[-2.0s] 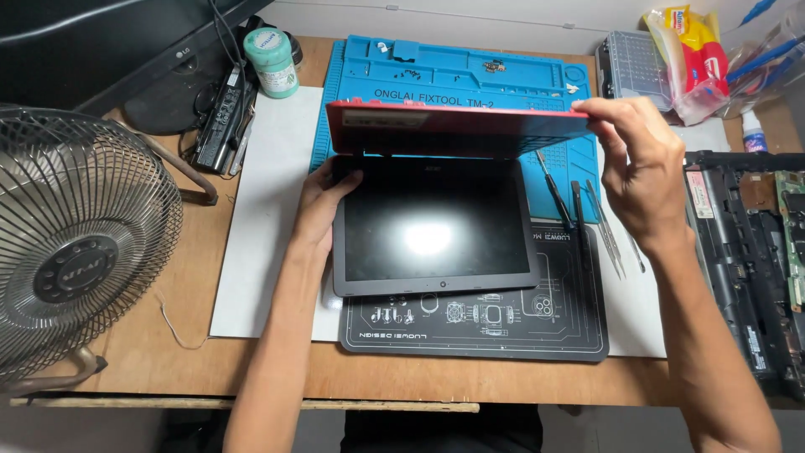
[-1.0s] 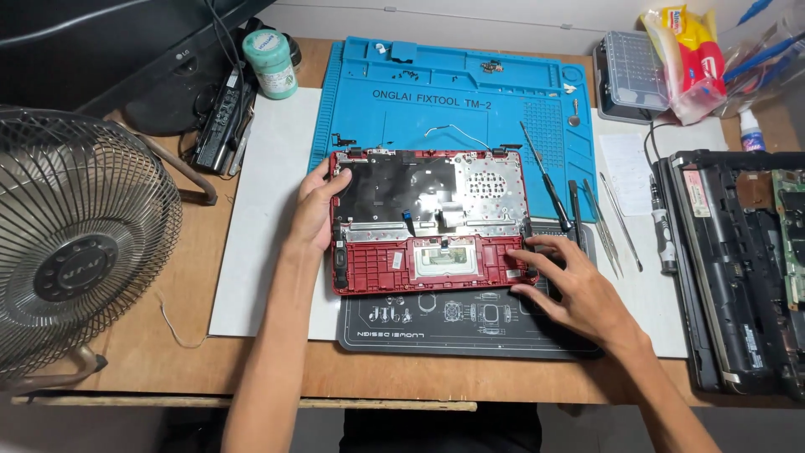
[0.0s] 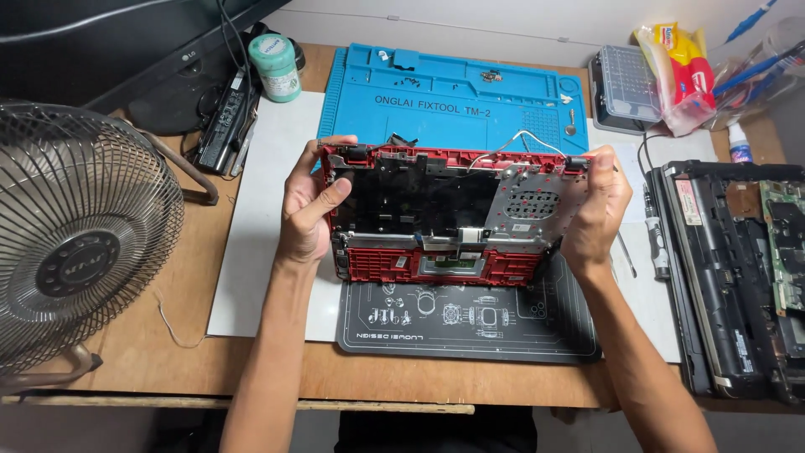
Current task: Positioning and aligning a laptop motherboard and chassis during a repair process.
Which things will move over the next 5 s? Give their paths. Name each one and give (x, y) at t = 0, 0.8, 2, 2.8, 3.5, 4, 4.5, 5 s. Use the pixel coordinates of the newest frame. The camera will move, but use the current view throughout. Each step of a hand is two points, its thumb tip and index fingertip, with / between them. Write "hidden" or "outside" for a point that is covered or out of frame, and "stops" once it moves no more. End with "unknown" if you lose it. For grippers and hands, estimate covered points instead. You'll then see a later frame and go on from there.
left hand: (348, 179)/(344, 140) (326, 138)/(332, 178) (342, 146)/(354, 134) (338, 158)/(350, 144) (415, 168)/(368, 104) (576, 151)/(560, 147) (573, 152)/(558, 145) (565, 150)/(568, 140)
right hand: (608, 156)/(569, 176) (613, 142)/(563, 160) (558, 165)/(561, 147) (584, 156)/(565, 147) (569, 167)/(566, 157) (574, 159)/(571, 161) (564, 173)/(562, 157) (566, 176)/(564, 157)

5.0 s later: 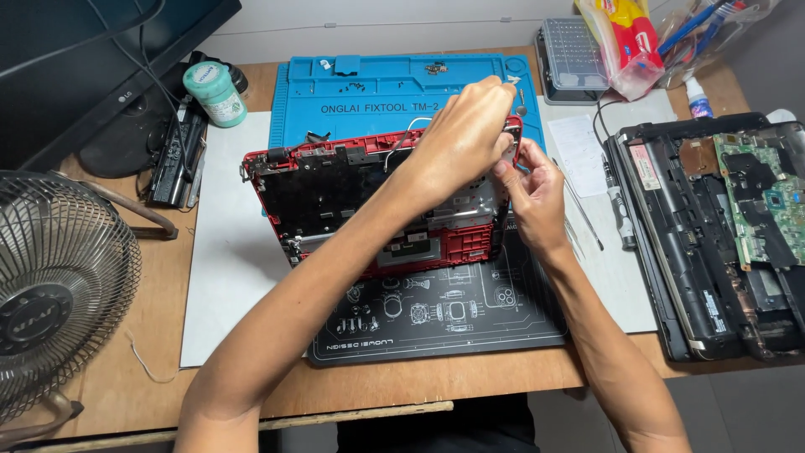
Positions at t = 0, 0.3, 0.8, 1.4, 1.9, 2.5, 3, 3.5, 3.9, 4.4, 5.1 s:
red laptop with open underside: (387, 203) (393, 202) (393, 196) (395, 198) (394, 196) (391, 197) (403, 213) (402, 218) (394, 221) stops
left hand: (495, 135)/(494, 125) (459, 88)/(433, 48) (246, 144)/(270, 155) (252, 160)/(257, 132) (270, 170)/(261, 141) (255, 165)/(256, 141) (290, 174)/(286, 152) (317, 181)/(311, 159) (304, 192)/(307, 155) (304, 193)/(309, 154) (306, 198)/(309, 164)
right hand: (497, 161)/(495, 142) (493, 155)/(491, 140) (501, 154)/(502, 134) (503, 153)/(504, 132) (504, 149)/(503, 135) (503, 154)/(502, 142) (491, 148)/(490, 136) (479, 154)/(490, 121) (359, 158)/(341, 139) (327, 156)/(316, 147) (322, 148)/(318, 150)

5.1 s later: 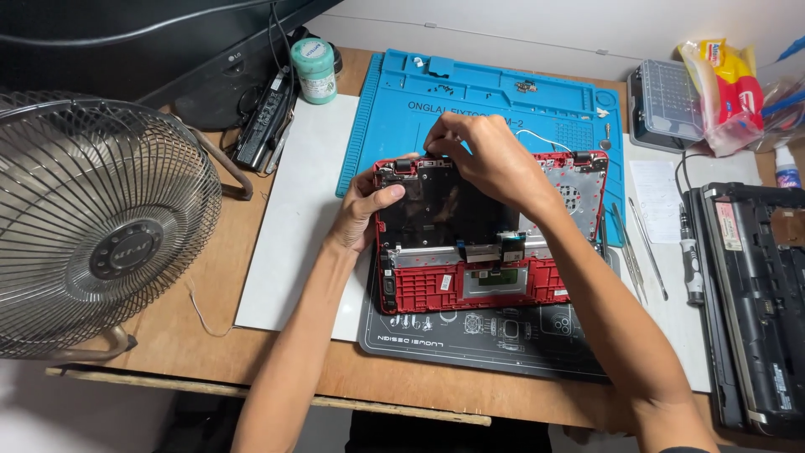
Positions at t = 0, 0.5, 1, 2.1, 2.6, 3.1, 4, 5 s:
red laptop with open underside: (487, 233) (489, 233) (481, 234) (482, 234) (486, 235) (487, 228) (523, 195) (484, 219)
left hand: (407, 193)/(412, 160) (410, 189)/(413, 163) (403, 186)/(405, 156) (410, 181)/(410, 166) (418, 185)/(413, 175) (411, 181)/(409, 170) (425, 198)/(426, 177) (423, 199)/(404, 219)
right hand: (434, 147)/(428, 148) (429, 132)/(425, 134) (426, 186)/(422, 174) unknown

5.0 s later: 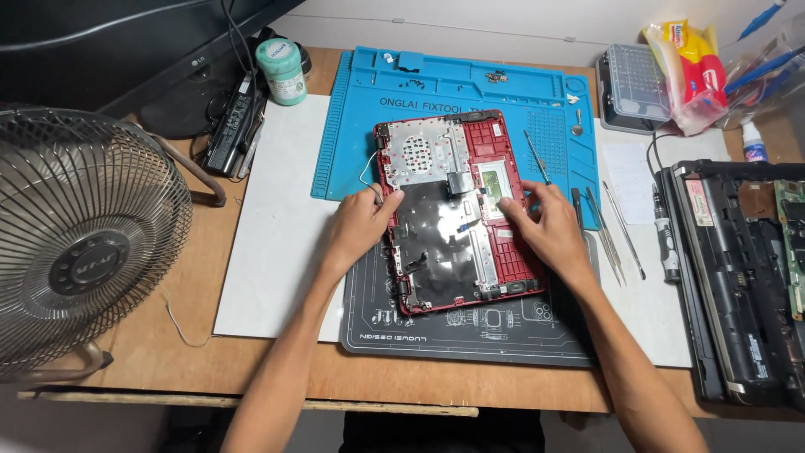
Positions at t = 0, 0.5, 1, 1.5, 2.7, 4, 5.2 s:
black plastic spudger: (580, 224) (580, 224) (582, 220) (583, 216) (446, 274) (439, 265) (461, 274)
left hand: (397, 195)/(379, 216) (403, 191)/(383, 213) (405, 195)/(378, 224) (400, 233)/(378, 228) (393, 281)/(393, 282) (407, 276)/(410, 260) (408, 272)/(407, 267)
right hand: (503, 204)/(518, 186) (498, 206)/(523, 189) (578, 216)/(581, 199) (583, 219)/(588, 200) (434, 278)/(419, 267) (430, 272)/(415, 265) (459, 276)/(450, 269)

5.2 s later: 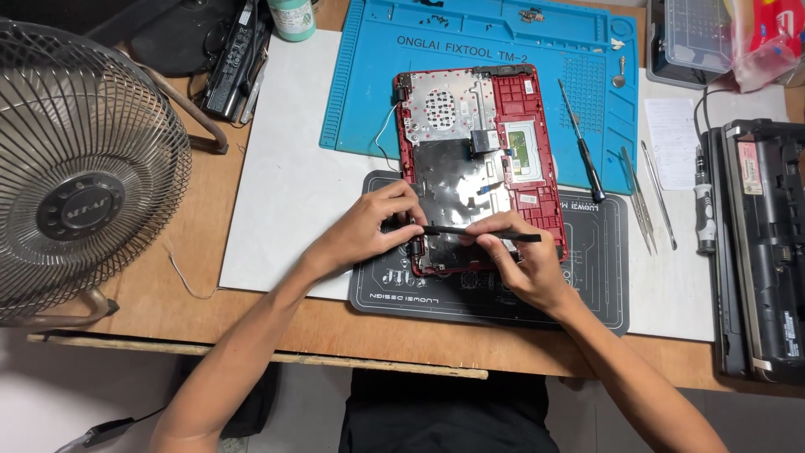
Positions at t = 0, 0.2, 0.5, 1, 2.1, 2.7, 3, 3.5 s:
black plastic spudger: (481, 234) (476, 236) (482, 237) (483, 237) (471, 258) (472, 249) (470, 253) (468, 258)
right hand: (478, 237)/(468, 229) (474, 238)/(465, 230) (482, 239)/(470, 233) (479, 241)/(476, 236) (453, 256)/(447, 256) (459, 248)/(454, 249) (458, 251)/(452, 251) (453, 258)/(450, 254)

